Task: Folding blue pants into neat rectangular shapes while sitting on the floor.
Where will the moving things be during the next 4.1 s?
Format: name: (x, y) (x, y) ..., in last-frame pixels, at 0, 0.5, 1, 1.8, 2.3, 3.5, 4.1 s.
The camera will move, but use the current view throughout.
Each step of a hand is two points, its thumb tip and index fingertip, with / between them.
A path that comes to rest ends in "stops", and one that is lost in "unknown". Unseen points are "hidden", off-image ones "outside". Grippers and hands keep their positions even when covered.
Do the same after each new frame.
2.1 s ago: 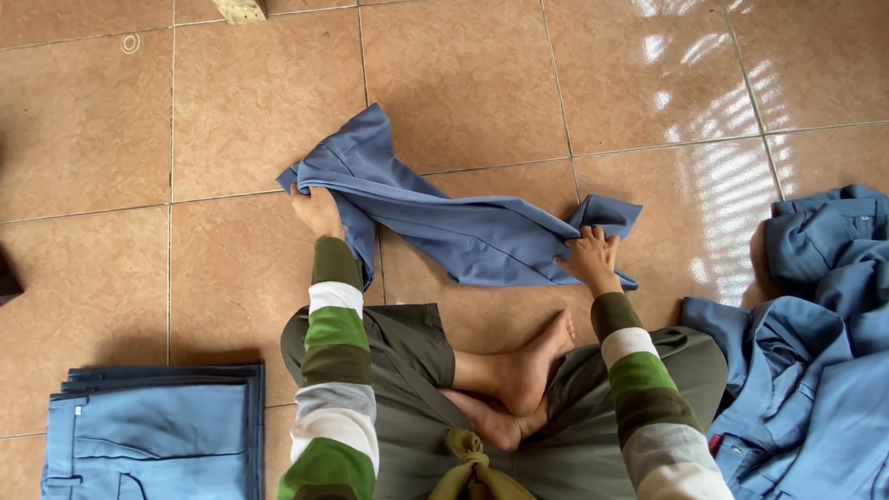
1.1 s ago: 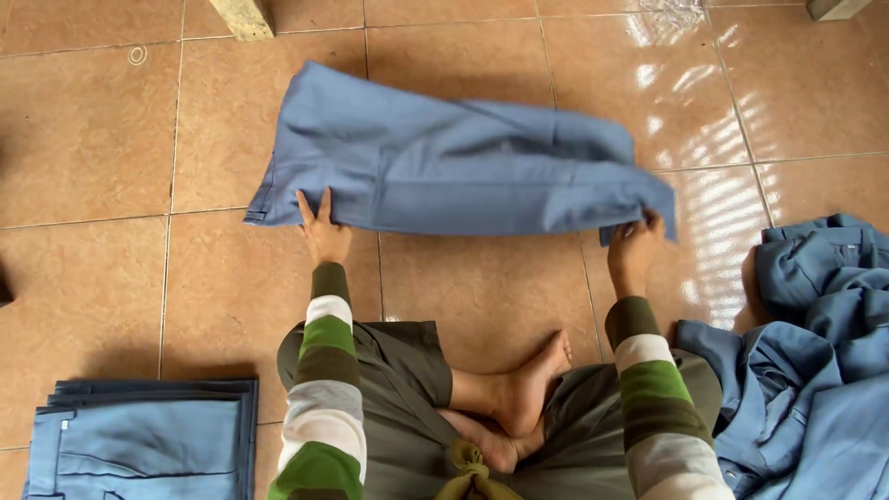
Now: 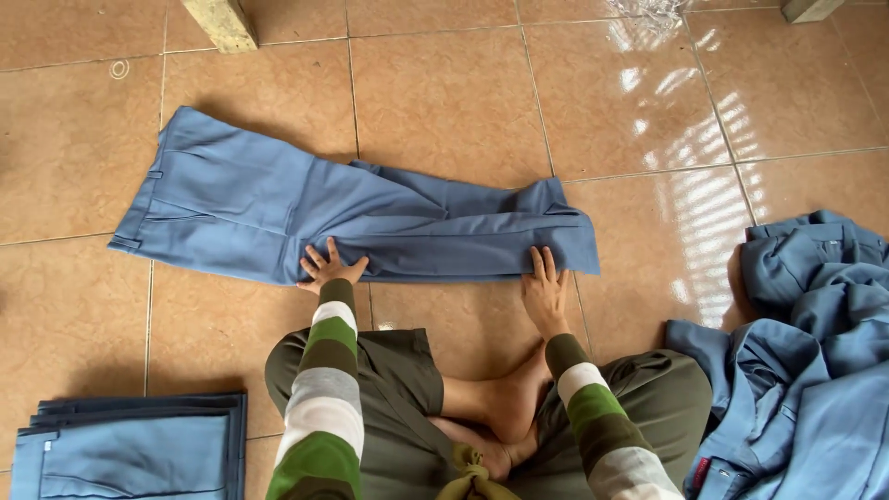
blue pants: (340, 218) (332, 223) (322, 222) (330, 220) (336, 221) (326, 219) (342, 222)
left hand: (365, 258)/(329, 239) (448, 275)/(420, 242) (429, 270)/(392, 238) (403, 239)/(374, 214) (404, 241)/(386, 228) (385, 186)/(368, 164) (369, 215)/(350, 205)
right hand: (525, 280)/(526, 276) (508, 287)/(504, 280) (537, 253)/(559, 246) (561, 157)/(560, 153) (569, 245)/(576, 246) (560, 233)/(569, 235) (584, 243)/(592, 245)

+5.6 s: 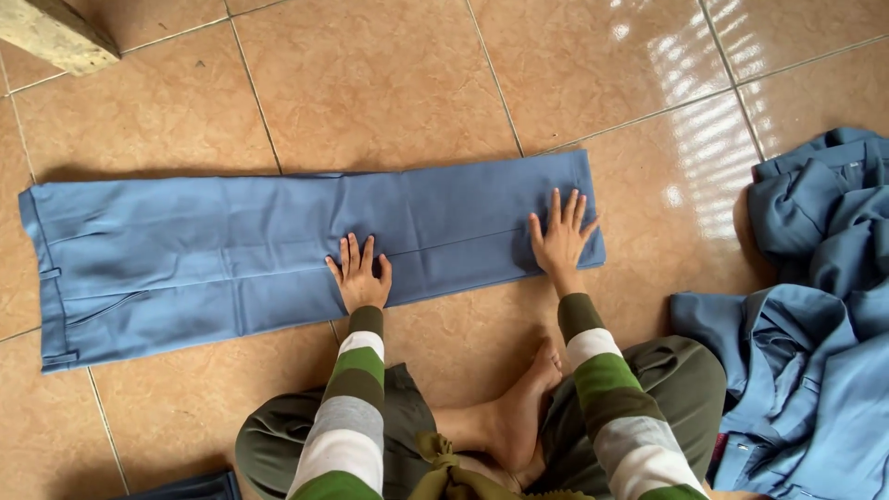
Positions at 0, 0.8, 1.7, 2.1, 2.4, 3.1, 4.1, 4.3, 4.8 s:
blue pants: (308, 250) (302, 244) (302, 247) (276, 250) (267, 253) (273, 256) (347, 249) (341, 250) (317, 251)
left hand: (381, 254)/(372, 236) (378, 255)/(371, 233) (379, 256)/(371, 234) (379, 258)/(370, 235) (378, 260)/(368, 238) (381, 273)/(364, 244) (397, 289)/(372, 257) stops
right hand: (530, 214)/(555, 189) (518, 183)/(531, 153) (564, 226)/(581, 211) (480, 232)/(497, 206) (457, 241)/(470, 212) (460, 246)/(474, 219) (537, 238)/(549, 212) (538, 237)/(548, 214) (435, 230)/(446, 211)

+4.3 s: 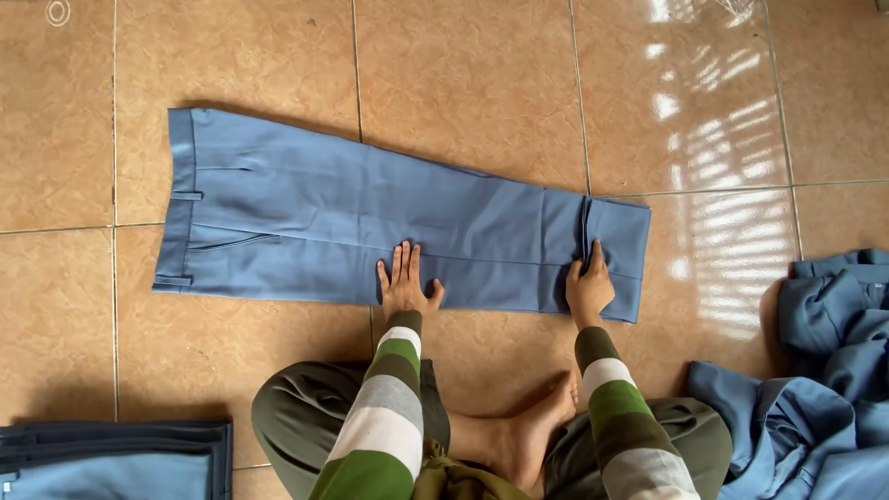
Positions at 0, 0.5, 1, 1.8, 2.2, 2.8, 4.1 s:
blue pants: (389, 226) (365, 222) (349, 216) (347, 217) (408, 221) (413, 222) (403, 224)
left hand: (435, 282)/(417, 243) (440, 283)/(420, 246) (445, 281)/(407, 247) (422, 269)/(398, 245) (433, 275)/(421, 255) (434, 275)/(421, 250) (443, 288)/(424, 248)
right hand: (582, 261)/(598, 240) (488, 230)/(500, 213) (408, 239)/(419, 213) (493, 249)/(502, 225) (555, 252)/(560, 227) (455, 251)/(470, 237) (508, 238)/(529, 216)

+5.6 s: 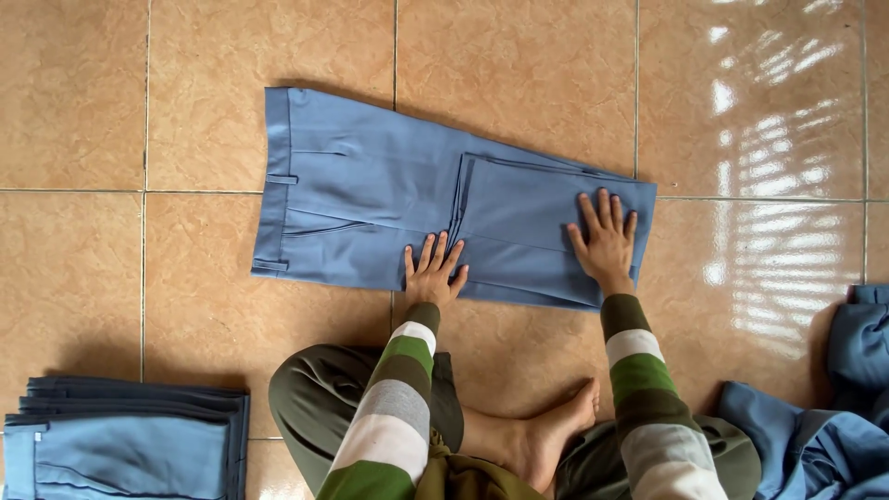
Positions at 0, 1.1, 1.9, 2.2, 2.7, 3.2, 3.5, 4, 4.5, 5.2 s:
blue pants: (438, 207) (438, 208) (404, 202) (403, 204) (481, 219) (512, 226) (498, 220) (470, 206) (474, 207) (484, 229)
left hand: (465, 265)/(463, 240) (466, 264)/(462, 238) (465, 268)/(461, 241) (461, 266)/(452, 234) (473, 268)/(474, 244) (433, 256)/(421, 225) (428, 248)/(417, 223) (395, 204)/(399, 212) (398, 199)/(387, 183) (426, 230)/(407, 190)
right hand: (569, 226)/(581, 195) (615, 254)/(636, 251) (487, 230)/(507, 207) (483, 232)/(504, 206) (559, 248)/(579, 227) (590, 252)/(610, 233) (541, 225)/(560, 207) (386, 224)/(401, 193) (463, 250)/(485, 219) (491, 240)/(503, 249)

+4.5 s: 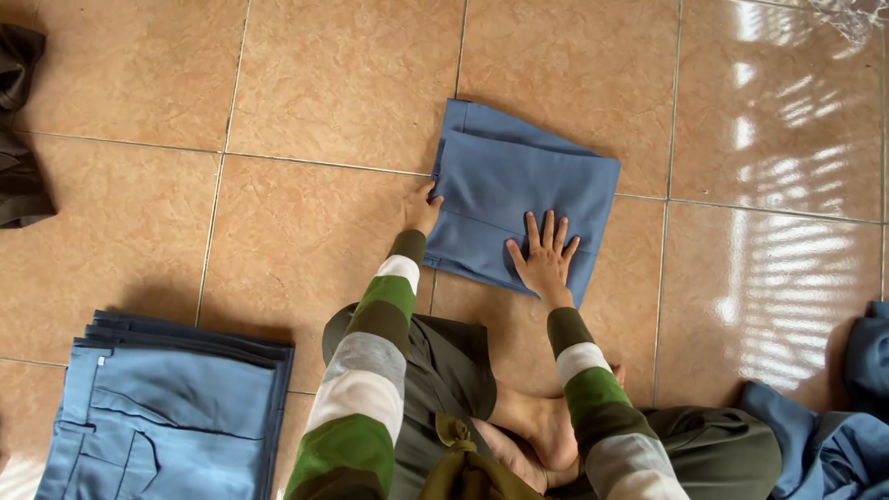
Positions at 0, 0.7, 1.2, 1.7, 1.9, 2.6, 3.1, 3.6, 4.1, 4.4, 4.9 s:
blue pants: (518, 204) (526, 226) (531, 227) (532, 226) (532, 226) (570, 236) (666, 204) (568, 234) stops
left hand: (444, 195)/(434, 181) (470, 225)/(456, 185) (507, 246)/(493, 214) (507, 247)/(495, 213) (505, 247)/(493, 214) (526, 225)/(517, 204) (524, 221)/(514, 211) (546, 256)/(524, 229) (540, 298)/(516, 235) stops
right hand: (508, 241)/(530, 214) (533, 236)/(543, 248) (555, 254)/(567, 228) (514, 231)/(521, 206) (541, 228)/(565, 208) (621, 237)/(641, 223) (585, 215)/(601, 181) (553, 263)/(578, 230) (562, 265)/(597, 242) stops

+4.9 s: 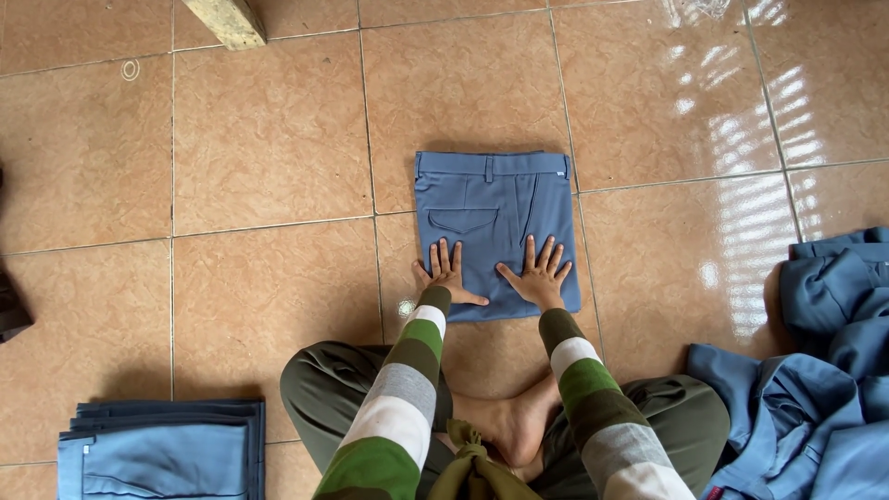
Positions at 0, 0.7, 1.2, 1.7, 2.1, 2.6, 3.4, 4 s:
blue pants: (496, 235) (496, 235) (500, 240) (504, 242) (483, 214) (331, 248) outside outside
left hand: (486, 301)/(454, 242) (482, 244)/(470, 215) (440, 237)/(418, 234) (467, 232)/(445, 229) (436, 207)/(418, 206) (266, 278)/(265, 269) outside outside
right hand: (498, 262)/(531, 235) (499, 243)/(515, 215) (553, 240)/(579, 232) (536, 232)/(554, 228) (519, 205)/(544, 195) (366, 231)/(396, 205) (148, 460)/(158, 438) outside/(162, 485)

